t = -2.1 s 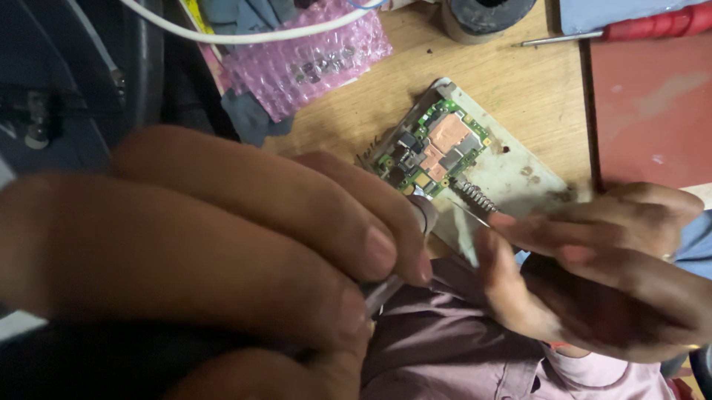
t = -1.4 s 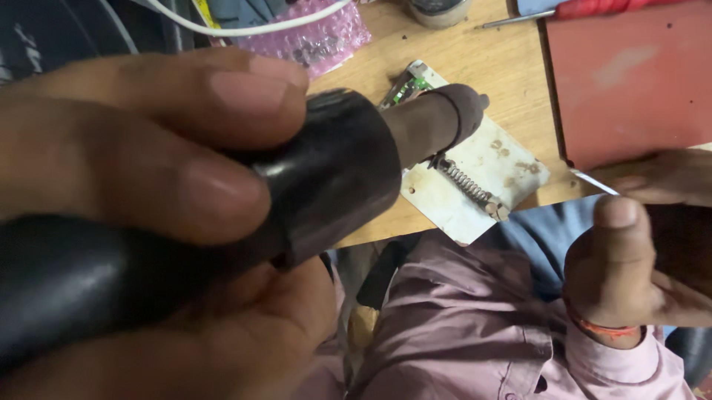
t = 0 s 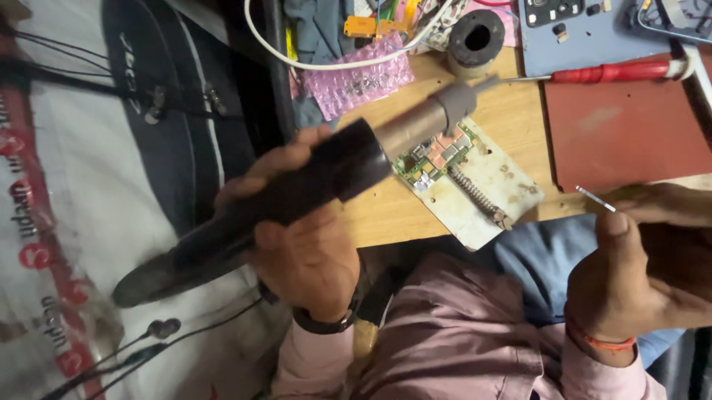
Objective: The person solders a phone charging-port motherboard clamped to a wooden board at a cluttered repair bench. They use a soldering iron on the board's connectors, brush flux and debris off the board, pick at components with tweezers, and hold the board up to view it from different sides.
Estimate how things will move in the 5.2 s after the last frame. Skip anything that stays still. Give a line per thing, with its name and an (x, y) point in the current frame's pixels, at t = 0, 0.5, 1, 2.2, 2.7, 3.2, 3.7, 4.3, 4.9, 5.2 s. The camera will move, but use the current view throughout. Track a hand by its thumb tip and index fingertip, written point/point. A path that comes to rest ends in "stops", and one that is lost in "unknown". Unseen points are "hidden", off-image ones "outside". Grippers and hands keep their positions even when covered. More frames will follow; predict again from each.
black hot air gun: (306, 189) (290, 172) (377, 157) (399, 180) (392, 185) (394, 202) (391, 202) (389, 210) (399, 179) (417, 182)
thin metal needle: (596, 199) (521, 229) (457, 201) (453, 202) (452, 202) (453, 201) (453, 201) (454, 203) (473, 212) (500, 218)
left hand: (262, 233)/(261, 182) (260, 170)/(216, 110) (306, 166)/(303, 178) (343, 212)/(326, 235) (330, 227)/(346, 228) (291, 172)/(266, 160) (333, 217)/(287, 198) (315, 233)/(311, 252) (377, 208)/(388, 223) (371, 239)/(375, 227)
right hand: (621, 207)/(625, 206) (526, 226)/(549, 218) (469, 209)/(498, 206) (470, 221)/(508, 214) (470, 224)/(507, 217) (470, 224)/(504, 214) (472, 224)/(504, 214) (473, 228)/(504, 217) (490, 229)/(515, 215) (510, 231)/(526, 212)

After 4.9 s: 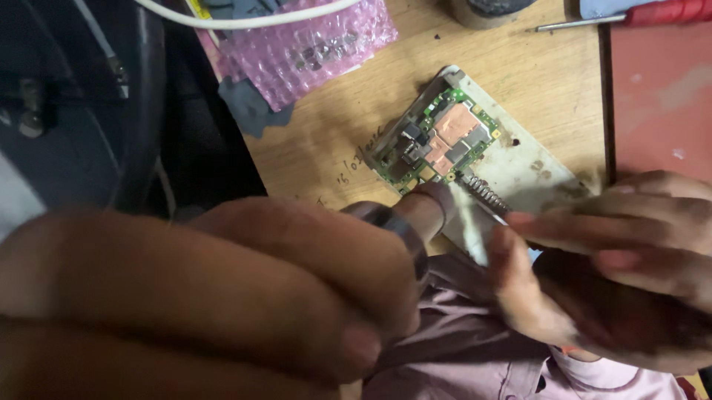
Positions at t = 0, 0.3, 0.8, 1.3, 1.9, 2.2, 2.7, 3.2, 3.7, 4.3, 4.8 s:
black hot air gun: (384, 228) hidden (381, 281) (231, 228) (137, 135) (100, 148) outside outside outside outside hidden
thin metal needle: (487, 211) (524, 218) (687, 203) (666, 189) (677, 190) (668, 191) (652, 181) (636, 150) (629, 145) (632, 156) hidden
left hand: (351, 288)/(372, 304) (340, 384)/(347, 352) (133, 340)/(72, 200) (138, 346)/(92, 222) (135, 240)/(105, 159) (90, 249)/(125, 168) (51, 249)/(86, 155) (8, 122)/(17, 33) outside outside outside
right hand: (510, 232)/(548, 218) (538, 235)/(561, 211) (611, 235)/(665, 211) (622, 223)/(694, 199) (645, 214)/outside (661, 208)/outside (690, 197)/outside (656, 176)/outside (657, 158)/outside (651, 171)/outside outside

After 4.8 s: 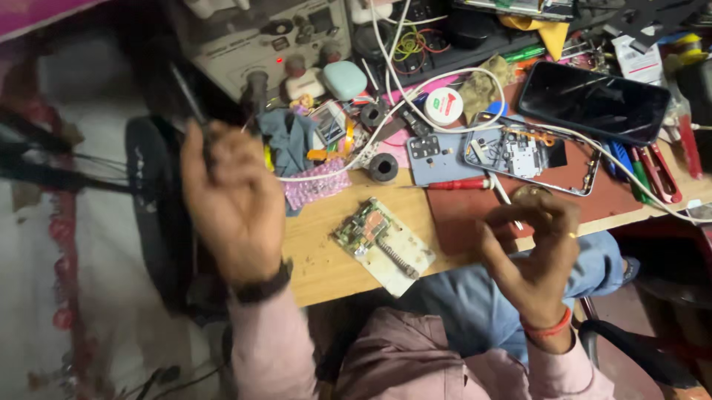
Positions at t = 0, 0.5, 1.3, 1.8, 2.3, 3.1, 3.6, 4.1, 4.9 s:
left hand: (187, 134)/(209, 138) (315, 239)/(301, 219) (364, 264)/(337, 220) stops
right hand: (483, 229)/(529, 204) (470, 209)/(498, 176) (494, 258)/(499, 255) (395, 286)/(418, 236) (414, 286)/(424, 270) (412, 285)/(418, 266) (382, 261)/(396, 239) (380, 254)/(393, 240) (414, 285)/(420, 268)

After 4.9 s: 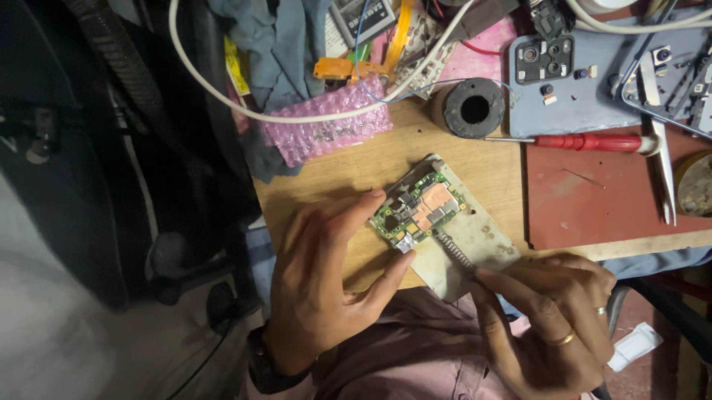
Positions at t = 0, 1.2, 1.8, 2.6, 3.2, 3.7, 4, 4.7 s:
green phone circuit board: (418, 211) (426, 212) (403, 233) (629, 265) outside outside outside outside
left hand: (407, 251)/(372, 194) (412, 250)/(379, 203) (396, 277)/(336, 212) (585, 284)/(583, 247) outside outside outside outside
right hand: (474, 284)/(493, 269) (433, 240)/(458, 232) (442, 259)/(479, 228) (678, 272)/(659, 247) outside outside outside (563, 331)/(594, 310)

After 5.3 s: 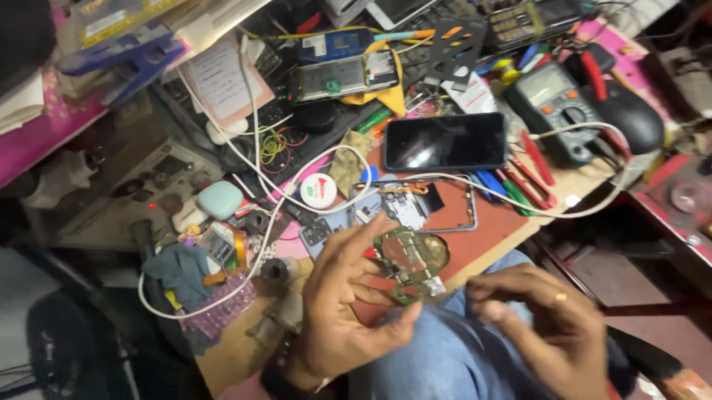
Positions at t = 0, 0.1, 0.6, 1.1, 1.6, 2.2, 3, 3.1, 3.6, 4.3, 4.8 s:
green phone circuit board: (409, 264) (401, 252) (409, 269) (416, 280) (418, 286) (418, 284) (411, 287) (414, 286) (420, 291) (422, 296) (422, 299)
red and clear toothbrush: (526, 140) (526, 140) (526, 140) (526, 140) (526, 140) (526, 140) (536, 139) (570, 142) (523, 336) (504, 347) (548, 319)
left hand: (413, 304)/(372, 215) (414, 291)/(368, 211) (419, 292)/(382, 230) (395, 287)/(382, 269) (398, 293)/(378, 270) (399, 291)/(379, 268) (407, 288)/(401, 272) (409, 288)/(403, 271) (421, 295)/(419, 268) (422, 301)/(423, 279) (421, 303)/(420, 280)
right hand: (494, 305)/(486, 284) (462, 297)/(454, 276) (443, 291)/(439, 283) (450, 283)/(450, 272) (452, 287)/(455, 274) (454, 286)/(456, 272) (543, 155)/(567, 133) (572, 173)/(590, 145) (552, 357)/(533, 317) (563, 384)/(523, 338) (568, 345)/(566, 314)

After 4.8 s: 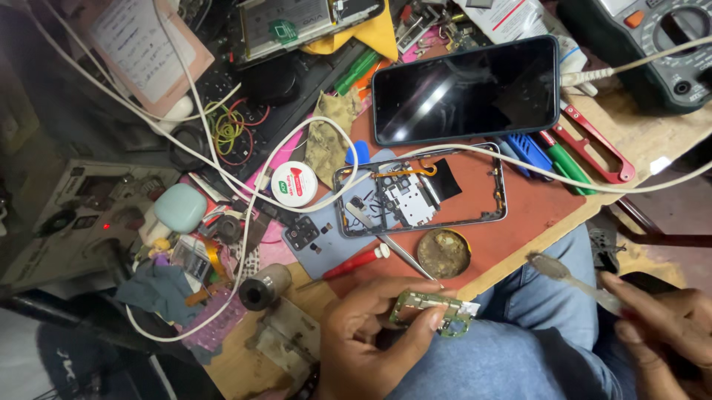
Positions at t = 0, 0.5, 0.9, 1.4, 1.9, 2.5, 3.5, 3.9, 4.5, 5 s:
green phone circuit board: (435, 313) (448, 320) (446, 320) (443, 322) (439, 339) (442, 344) (442, 344) (437, 336) (441, 315) (444, 305)
red and clear toothbrush: (601, 297) (584, 305) (568, 305) (535, 294) (526, 257) (491, 316) (492, 316) (557, 192) (552, 63) (552, 63)
left hand: (434, 319)/(432, 288) (417, 309)/(436, 302) (414, 309)/(436, 297) (407, 311)/(436, 294) outside/(462, 281) outside/(442, 281) outside/(448, 279) outside/(435, 271) (435, 380)/(430, 263) (443, 366)/(426, 276)
right hand: (625, 326)/(626, 291) (597, 322)/(599, 286) (580, 324)/(585, 287) (496, 331)/(499, 304) (475, 305)/(480, 287) (524, 326)/(512, 302) (518, 330)/(505, 306) (591, 240)/(591, 218) (490, 295)/(479, 232) (458, 337)/(452, 251)

